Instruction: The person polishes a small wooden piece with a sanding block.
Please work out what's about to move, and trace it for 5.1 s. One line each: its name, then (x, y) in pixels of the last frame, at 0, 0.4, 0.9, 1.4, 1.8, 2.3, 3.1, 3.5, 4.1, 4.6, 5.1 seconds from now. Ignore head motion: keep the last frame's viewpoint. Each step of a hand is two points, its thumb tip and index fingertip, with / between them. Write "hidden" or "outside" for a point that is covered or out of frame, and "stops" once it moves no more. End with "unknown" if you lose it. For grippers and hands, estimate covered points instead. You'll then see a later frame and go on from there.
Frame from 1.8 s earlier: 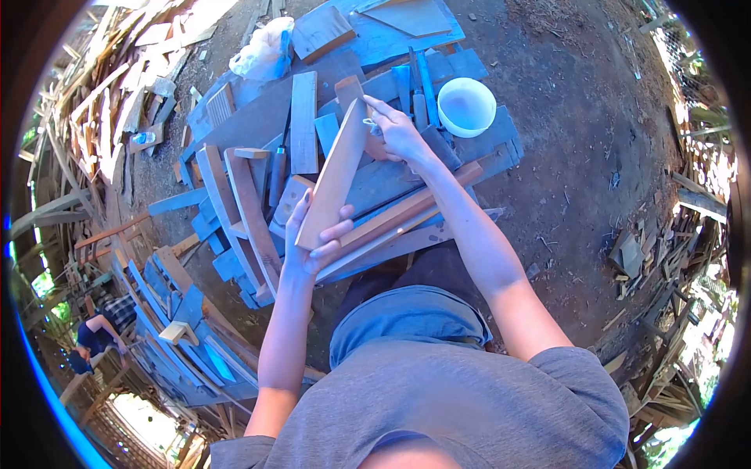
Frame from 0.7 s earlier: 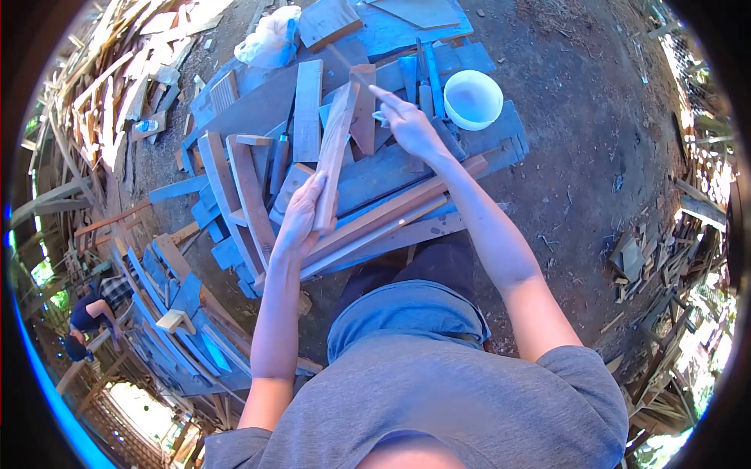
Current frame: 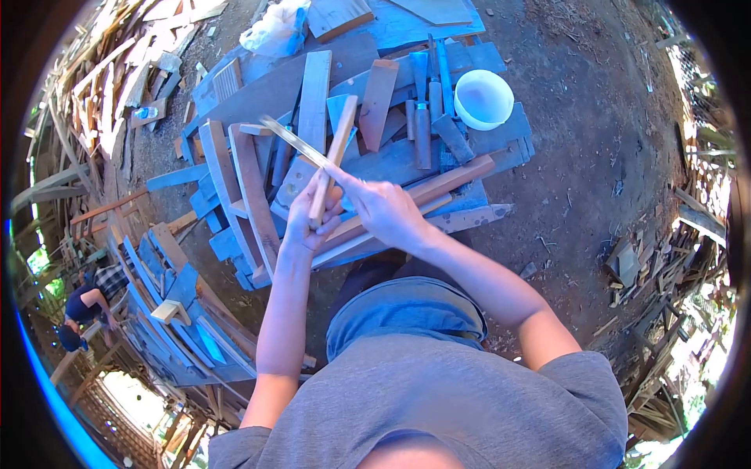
long flat metal file: (300, 147) (321, 125) (284, 147) (314, 166) (316, 159) (340, 103) (317, 111) (338, 117) (336, 99) (341, 115) (348, 96)
left hand: (314, 176)/(329, 167) (323, 173)/(338, 161) (296, 171)/(312, 176) (323, 176)/(336, 167) (328, 176)/(338, 163) (325, 173)/(336, 157) (311, 170)/(329, 160) (321, 169)/(332, 154) stops
right hand: (353, 194)/(333, 163) (360, 170)/(344, 141) (332, 204)/(311, 167) (364, 221)/(343, 190) (369, 218)/(347, 184) (363, 147)/(354, 125) (348, 162)/(338, 134) (367, 160)/(358, 134) (357, 148)/(350, 122) (369, 169)/(360, 141) (369, 134)/(361, 114)

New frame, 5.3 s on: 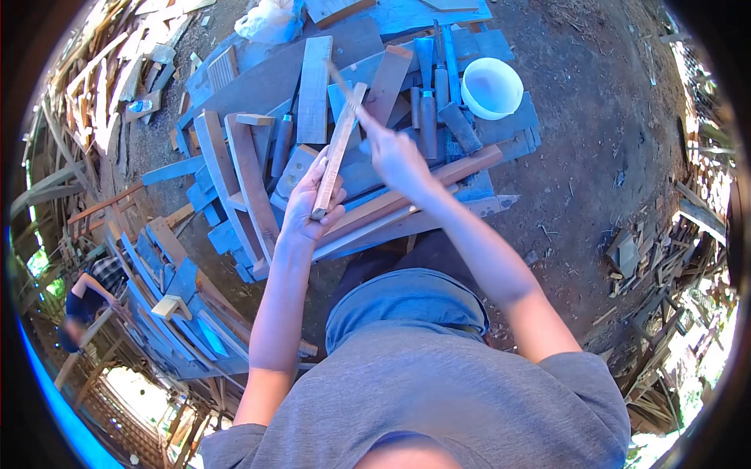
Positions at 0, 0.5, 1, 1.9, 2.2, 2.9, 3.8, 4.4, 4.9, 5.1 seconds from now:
long flat metal file: (349, 94) (353, 79) (351, 89) (351, 75) (354, 75) (354, 76) (346, 85) (332, 102) (342, 119) (325, 143)
right hand: (373, 136)/(363, 112) (374, 116)/(365, 98) (374, 122)/(367, 105) (370, 102)/(362, 87) (371, 99)/(363, 87) (368, 103)/(364, 87) (368, 119)/(359, 102) (365, 155)/(353, 126) (380, 175)/(364, 141) (372, 210)/(353, 172)

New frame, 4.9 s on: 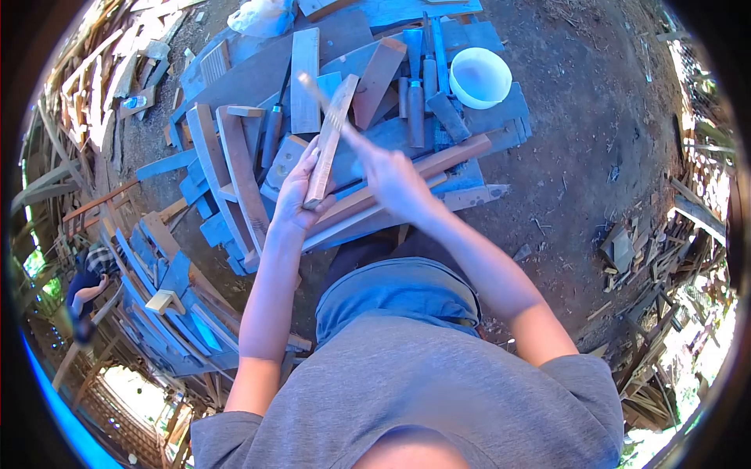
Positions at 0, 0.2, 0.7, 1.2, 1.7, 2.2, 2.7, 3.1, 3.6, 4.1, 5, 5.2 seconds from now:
curved light wooden slat: (329, 140) (326, 138) (327, 138) (328, 139) (321, 134) (325, 138) (328, 140) (330, 139) (331, 140) (332, 141) (315, 177) (302, 157)
long flat metal file: (329, 108) (311, 131) (304, 141) (341, 83) (296, 119) (298, 125) (307, 108) (315, 107) (306, 147) (343, 88) (338, 75) (373, 95)
left hand: (311, 152)/(322, 137) (310, 150)/(324, 139) (309, 154)/(325, 156) (310, 154)/(321, 139) (299, 152)/(313, 152) (309, 152)/(321, 156) (310, 151)/(325, 146) (314, 151)/(327, 139) (314, 152)/(324, 140) (316, 152)/(325, 137) (272, 186)/(307, 176) (196, 187)/(269, 154)
right hand: (366, 163)/(351, 129) (358, 196)/(339, 159) (360, 206)/(341, 170) (358, 136)/(352, 107) (339, 182)/(320, 143) (348, 192)/(330, 153) (344, 160)/(330, 125) (349, 161)/(337, 125) (354, 206)/(334, 171) (365, 134)/(354, 104) (362, 91)/(356, 91) (382, 120)/(376, 101)

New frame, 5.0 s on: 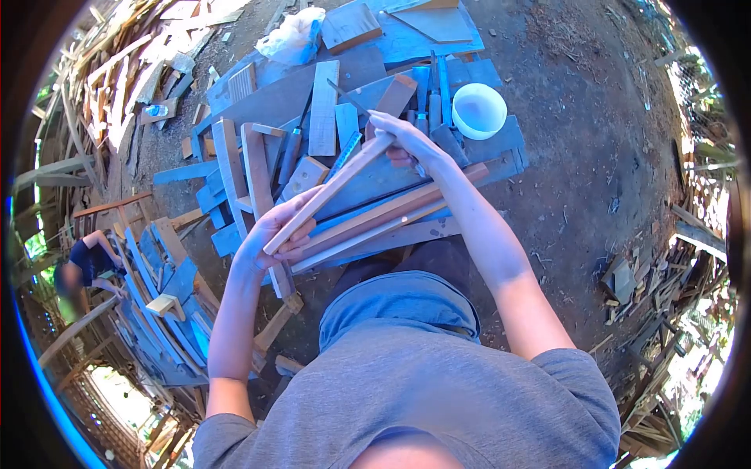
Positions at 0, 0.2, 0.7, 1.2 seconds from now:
curved light wooden slat: (329, 191) (319, 171) (336, 152) (342, 155)
long flat metal file: (354, 103) (384, 122) (406, 131) (386, 130)
left hand: (291, 193)/(322, 189) (223, 184)/(291, 165) (335, 158)/(345, 160) (319, 154)/(343, 161)
right hand: (375, 118)/(369, 119) (391, 144)/(386, 129) (411, 164)/(411, 148) (398, 159)/(395, 145)

